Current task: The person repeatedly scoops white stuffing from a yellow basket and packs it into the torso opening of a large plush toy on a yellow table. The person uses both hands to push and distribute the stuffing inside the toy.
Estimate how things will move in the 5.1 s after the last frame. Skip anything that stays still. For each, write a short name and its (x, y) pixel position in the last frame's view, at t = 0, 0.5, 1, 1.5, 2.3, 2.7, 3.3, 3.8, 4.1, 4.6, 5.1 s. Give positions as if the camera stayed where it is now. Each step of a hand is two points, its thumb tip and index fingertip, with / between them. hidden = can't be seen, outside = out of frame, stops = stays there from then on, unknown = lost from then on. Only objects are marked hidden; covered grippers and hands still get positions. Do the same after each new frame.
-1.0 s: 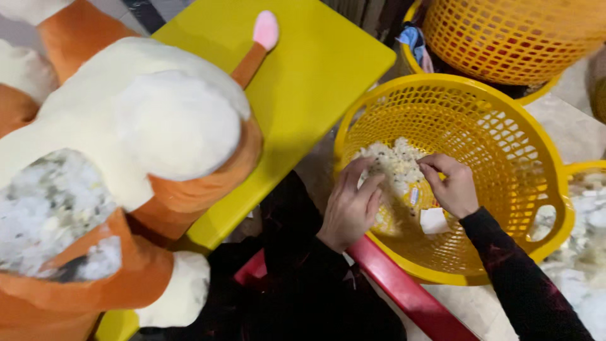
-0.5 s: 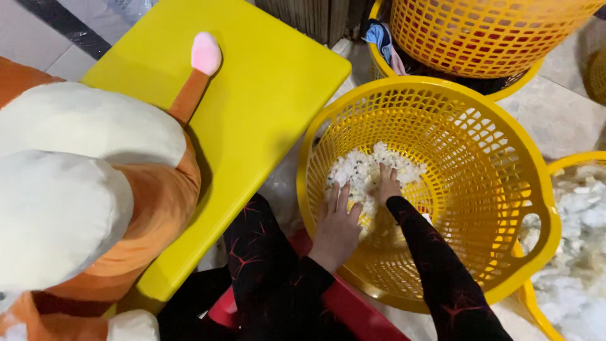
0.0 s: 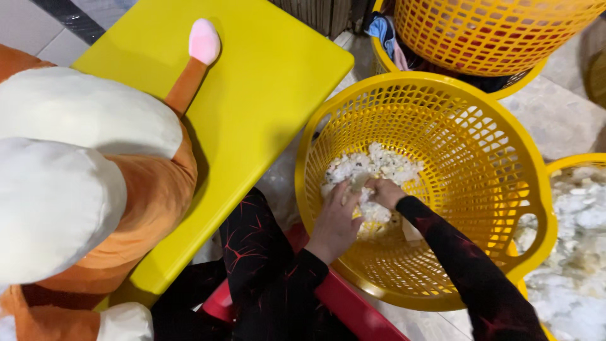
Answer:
orange and cream plush toy: (66, 199) (66, 199) (66, 199) (66, 199) (66, 199) (66, 199) (129, 190) (106, 193) (118, 179) (124, 174) (116, 183)
clump of white stuffing: (367, 194) (390, 214) (398, 217) (419, 238) outside outside outside outside outside outside outside
left hand: (364, 218)/(359, 188) (389, 206)/(384, 195) (402, 206)/(395, 184) (403, 219)/(393, 209) outside outside outside outside outside outside outside
right hand: (367, 199)/(364, 186) (405, 204)/(404, 198) (395, 235)/(424, 181) (415, 211)/(416, 181) outside outside (37, 307)/(58, 255) (102, 291)/outside (107, 276)/outside (75, 262)/(50, 243) outside

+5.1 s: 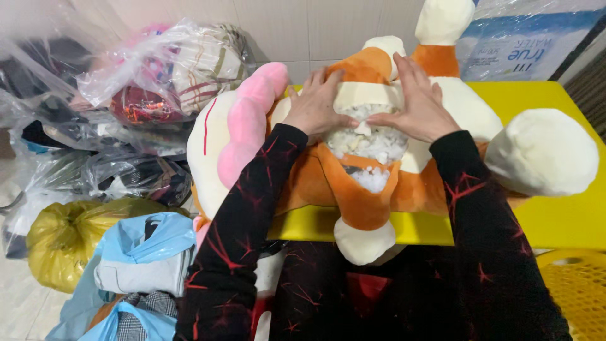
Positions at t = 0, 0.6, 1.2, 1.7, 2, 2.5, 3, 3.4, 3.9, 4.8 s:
orange and cream plush toy: (360, 142) (360, 147) (356, 150) (362, 146) (359, 146) (331, 134) stops
left hand: (356, 127)/(341, 71) (334, 114)/(334, 61) (349, 168)/(343, 133) (352, 161)/(344, 130) (348, 166)/(358, 135) (394, 184)/(413, 152) outside outside outside (442, 235)/(454, 217)
right hand: (373, 126)/(401, 61) (384, 120)/(391, 68) (365, 163)/(361, 137) (366, 144)/(369, 133) (394, 138)/(388, 121) (420, 222)/(419, 179) outside outside outside (452, 242)/(466, 215)

